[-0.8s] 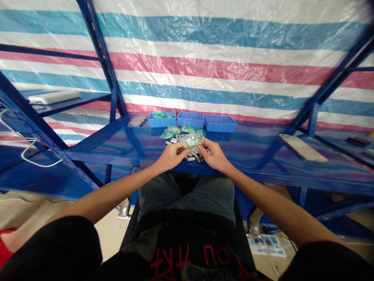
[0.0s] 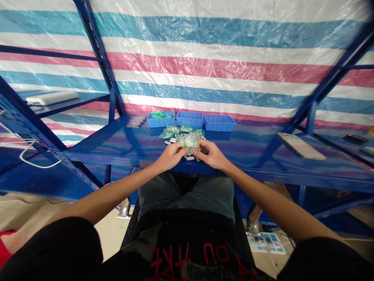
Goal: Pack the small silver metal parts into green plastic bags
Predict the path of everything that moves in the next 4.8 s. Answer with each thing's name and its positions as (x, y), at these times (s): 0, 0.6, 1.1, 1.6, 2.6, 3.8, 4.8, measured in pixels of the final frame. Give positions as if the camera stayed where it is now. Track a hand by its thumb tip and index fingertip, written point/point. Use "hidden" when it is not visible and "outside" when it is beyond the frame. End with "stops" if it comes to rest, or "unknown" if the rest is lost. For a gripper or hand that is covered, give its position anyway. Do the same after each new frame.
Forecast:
left hand: (189, 149)/(190, 152) (193, 147)/(192, 145) (192, 148)/(192, 147) (190, 145)/(191, 142) (191, 150)/(192, 151) (189, 152)/(190, 151) (193, 148)/(193, 145)
right hand: (192, 152)/(192, 152) (196, 145)/(196, 147) (195, 145)/(197, 140) (195, 145)/(197, 148) (191, 151)/(190, 150) (191, 151)/(193, 155) (193, 146)/(192, 146)

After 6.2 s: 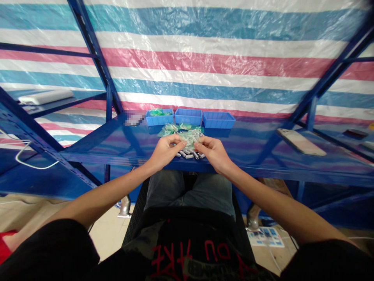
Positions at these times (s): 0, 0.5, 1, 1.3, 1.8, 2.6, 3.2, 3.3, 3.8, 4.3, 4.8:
small green plastic bag: (191, 140) (191, 146) (186, 144) (188, 139) (190, 143) (155, 110) (158, 110) (158, 110) (159, 111) hidden hidden
left hand: (188, 142)/(186, 144) (191, 148)/(188, 148) (187, 142)/(186, 134) (187, 142)/(182, 130) (189, 144)/(190, 144) (152, 107)/(153, 106) (154, 107)/(153, 107) (155, 108)/(154, 108) (155, 115)/(156, 115) (166, 133)/(169, 131) (161, 124)/(162, 125)
right hand: (193, 143)/(194, 147) (195, 142)/(199, 149) (195, 155)/(186, 152) (192, 147)/(190, 135) (191, 148)/(192, 152) (204, 136)/(200, 138) (201, 139)/(197, 142) (200, 140)/(196, 143) (198, 142)/(194, 145) (207, 136)/(204, 139) (206, 137)/(204, 140)

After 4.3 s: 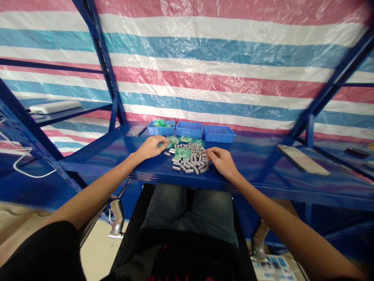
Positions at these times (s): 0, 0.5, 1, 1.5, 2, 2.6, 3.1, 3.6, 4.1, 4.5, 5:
small green plastic bag: (199, 143) (199, 143) (197, 150) (193, 156) (191, 156) (191, 156) (193, 157) (192, 152) (191, 153) (194, 157) (192, 156)
left hand: (166, 146)/(170, 144) (162, 137)/(164, 139) (193, 153)/(192, 147) (191, 157)/(190, 156) (191, 159)/(191, 156) (190, 157)/(192, 157) (188, 155)/(189, 160) (183, 150)/(184, 150) (188, 157)/(187, 152) (191, 163)/(190, 156) (189, 161)/(189, 156)
right hand: (208, 152)/(204, 154) (207, 152)/(204, 155) (200, 155)/(200, 159) (195, 158)/(195, 159) (195, 159)/(200, 164) (194, 160)/(196, 163) (197, 158)/(199, 163) (199, 156)/(195, 152) (198, 159)/(200, 147) (195, 161)/(197, 160) (197, 159)/(199, 162)

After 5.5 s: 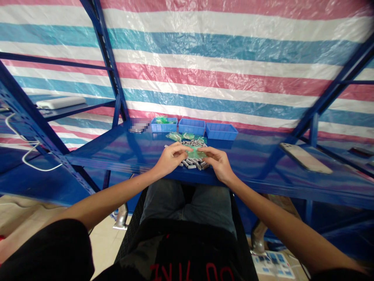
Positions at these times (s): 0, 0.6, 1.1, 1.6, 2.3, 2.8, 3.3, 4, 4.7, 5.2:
small green plastic bag: (196, 152) (194, 152) (192, 154) (192, 154) (192, 153) (193, 152) (161, 117) (163, 119) stops
left hand: (187, 153)/(193, 151) (189, 153)/(187, 142) (193, 156)/(194, 153) (193, 157)/(194, 153) (192, 159)/(192, 156) (192, 158)/(192, 158) (157, 117)/(158, 116) (160, 120)/(159, 119) (160, 122)/(159, 122) (167, 120)/(161, 122)
right hand: (202, 158)/(198, 151) (198, 156)/(200, 146) (197, 159)/(199, 154) (198, 154)/(200, 153) (196, 158)/(196, 158) (196, 158)/(198, 162) (199, 154)/(197, 151) (206, 149)/(204, 150) (204, 149)/(202, 152) (203, 150)/(202, 153)

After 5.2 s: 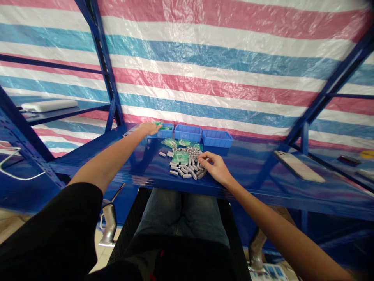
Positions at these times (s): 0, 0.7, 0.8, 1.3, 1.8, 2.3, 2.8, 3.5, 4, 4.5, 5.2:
small green plastic bag: (180, 158) (182, 156) (181, 158) (182, 157) (186, 157) (192, 162) (187, 174) (190, 179) (192, 175) (188, 183) (188, 184)
left hand: (162, 125)/(156, 128) (180, 155)/(181, 152) (184, 164)/(185, 157) (178, 153)/(180, 153) (179, 155)/(177, 154) (189, 170)/(188, 169) (185, 179)/(185, 181) (181, 176)/(183, 185) (186, 187)/(188, 179) (185, 185)/(181, 187) (183, 184)/(188, 182)
right hand: (199, 158)/(198, 161) (187, 175)/(186, 161) (187, 175)/(187, 161) (188, 174)/(189, 160) (189, 170)/(189, 170) (193, 169)/(192, 172) (189, 182)/(187, 185) (190, 185)/(189, 186) (192, 181)/(190, 183) (189, 184)/(188, 186) (185, 191)/(182, 188)

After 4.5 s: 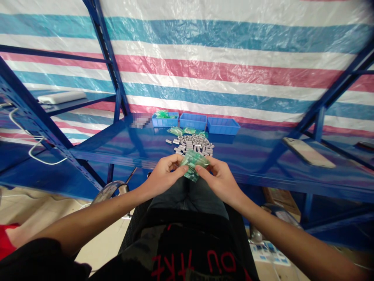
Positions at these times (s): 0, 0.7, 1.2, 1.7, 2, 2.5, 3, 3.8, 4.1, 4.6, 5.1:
small green plastic bag: (194, 165) (194, 165) (196, 164) (192, 162) (191, 161) (194, 159) (191, 162) (195, 155) (192, 159) stops
left hand: (191, 167)/(188, 169) (189, 165)/(194, 164) (191, 164)/(183, 171) (188, 162)/(184, 167) (187, 160)/(185, 160) (178, 157)/(185, 155) (187, 164)/(186, 158) (184, 161)/(183, 154) (187, 161)/(188, 157) (183, 160)/(184, 160) (179, 162)/(188, 161)
right hand: (195, 166)/(194, 168) (191, 172)/(188, 170) (196, 167)/(196, 163) (199, 162)/(208, 170) (198, 162)/(207, 170) (210, 161)/(202, 162) (197, 164)/(199, 162) (201, 161)/(208, 147) (197, 165)/(196, 161) (197, 165)/(195, 164) (206, 162)/(199, 160)

